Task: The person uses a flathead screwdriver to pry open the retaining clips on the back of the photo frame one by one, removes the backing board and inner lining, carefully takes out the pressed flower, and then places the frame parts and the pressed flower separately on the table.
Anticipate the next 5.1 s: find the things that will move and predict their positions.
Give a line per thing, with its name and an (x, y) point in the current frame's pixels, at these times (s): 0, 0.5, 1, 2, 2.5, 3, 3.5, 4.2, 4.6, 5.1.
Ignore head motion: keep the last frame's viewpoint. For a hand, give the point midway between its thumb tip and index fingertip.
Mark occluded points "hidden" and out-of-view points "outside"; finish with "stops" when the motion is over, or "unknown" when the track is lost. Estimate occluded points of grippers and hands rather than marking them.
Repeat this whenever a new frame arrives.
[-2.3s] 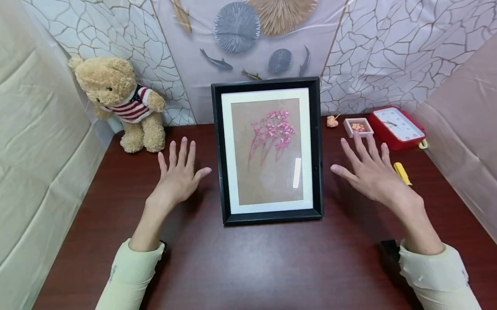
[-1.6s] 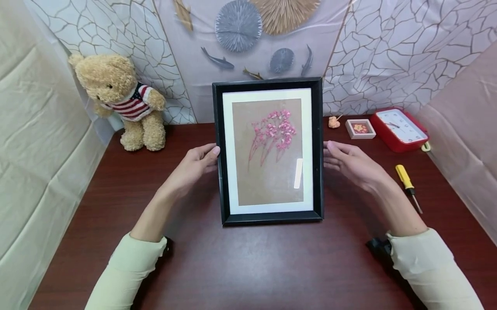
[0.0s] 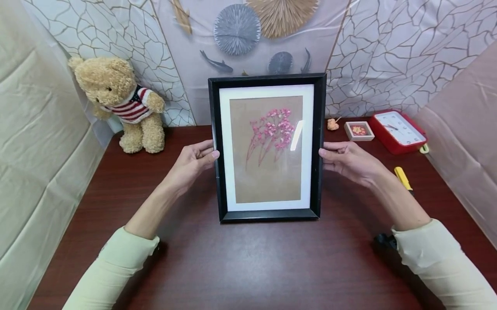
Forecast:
black photo frame: (267, 149) (270, 139) (270, 135) (273, 141) (274, 142) (276, 151) (280, 156) (283, 177) (276, 185) (274, 186)
left hand: (225, 147) (224, 143) (221, 143) (220, 155) (219, 158) (220, 164) (224, 156) (222, 166) stops
right hand: (318, 148) (321, 145) (320, 146) (325, 155) (325, 157) (325, 157) (327, 160) (330, 164) (325, 167) (322, 164)

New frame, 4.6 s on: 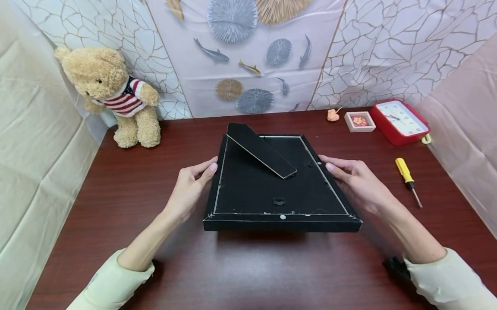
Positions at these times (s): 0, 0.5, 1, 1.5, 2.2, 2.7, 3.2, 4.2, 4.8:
left hand: (223, 162) (224, 162) (228, 165) (228, 166) (223, 151) (236, 166) (236, 172) (235, 176) (240, 147)
right hand: (325, 161) (322, 158) (318, 159) (319, 159) (321, 167) (315, 159) (311, 143) (307, 136) (389, 159)

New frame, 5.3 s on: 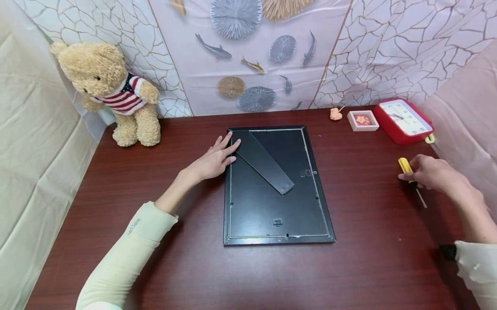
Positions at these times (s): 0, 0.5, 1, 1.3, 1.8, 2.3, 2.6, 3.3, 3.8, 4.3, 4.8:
yellow-handled flathead screwdriver: (410, 176) (406, 171) (371, 140) (326, 140) (287, 149) (276, 147) (270, 147) (258, 150) (256, 150) stops

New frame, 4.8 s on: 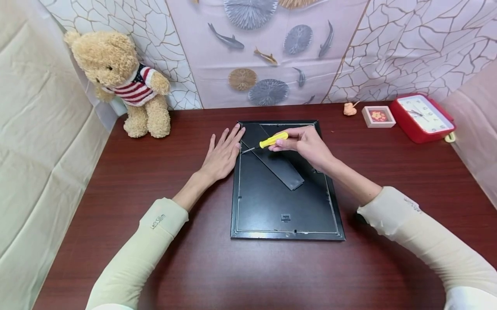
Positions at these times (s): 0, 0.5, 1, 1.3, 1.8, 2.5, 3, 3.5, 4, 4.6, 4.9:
yellow-handled flathead screwdriver: (266, 143) (262, 140) (265, 142) (263, 140) (258, 138) (253, 136) (250, 136) (248, 134) (245, 133) (248, 133) (264, 137)
right hand: (279, 140) (273, 136) (278, 137) (274, 137) (267, 135) (259, 134) (254, 133) (251, 131) (247, 131) (253, 133) (273, 135)

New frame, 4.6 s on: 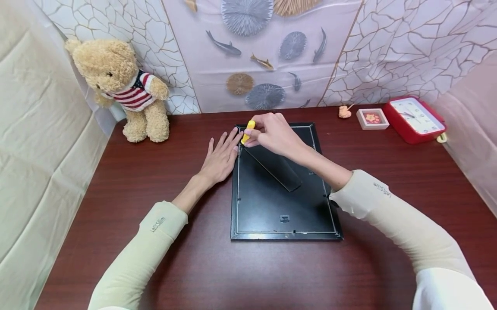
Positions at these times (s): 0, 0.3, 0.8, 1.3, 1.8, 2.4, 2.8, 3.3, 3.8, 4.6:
yellow-handled flathead screwdriver: (246, 136) (262, 140) (291, 165) (289, 183) (275, 192) (270, 193) (270, 192) (269, 192) (267, 191) (263, 188)
left hand: (245, 140) (246, 139) (241, 142) (245, 179) stops
right hand: (250, 135) (270, 138) (304, 163) (305, 180) (291, 189) (287, 191) (287, 191) (286, 190) (284, 190) (277, 186)

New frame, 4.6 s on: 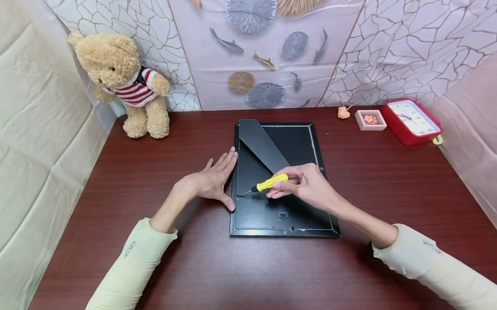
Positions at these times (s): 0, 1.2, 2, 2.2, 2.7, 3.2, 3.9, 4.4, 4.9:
yellow-handled flathead screwdriver: (263, 185) (251, 181) (248, 181) (247, 180) (246, 179) (266, 170) (339, 148) (337, 138) (331, 136)
left hand: (241, 180) (242, 179) (243, 180) (243, 180) (242, 180) (243, 181) (242, 199) (246, 210) (245, 212)
right hand: (277, 184) (257, 183) (252, 182) (251, 182) (250, 180) (275, 168) (327, 130) (317, 118) (310, 122)

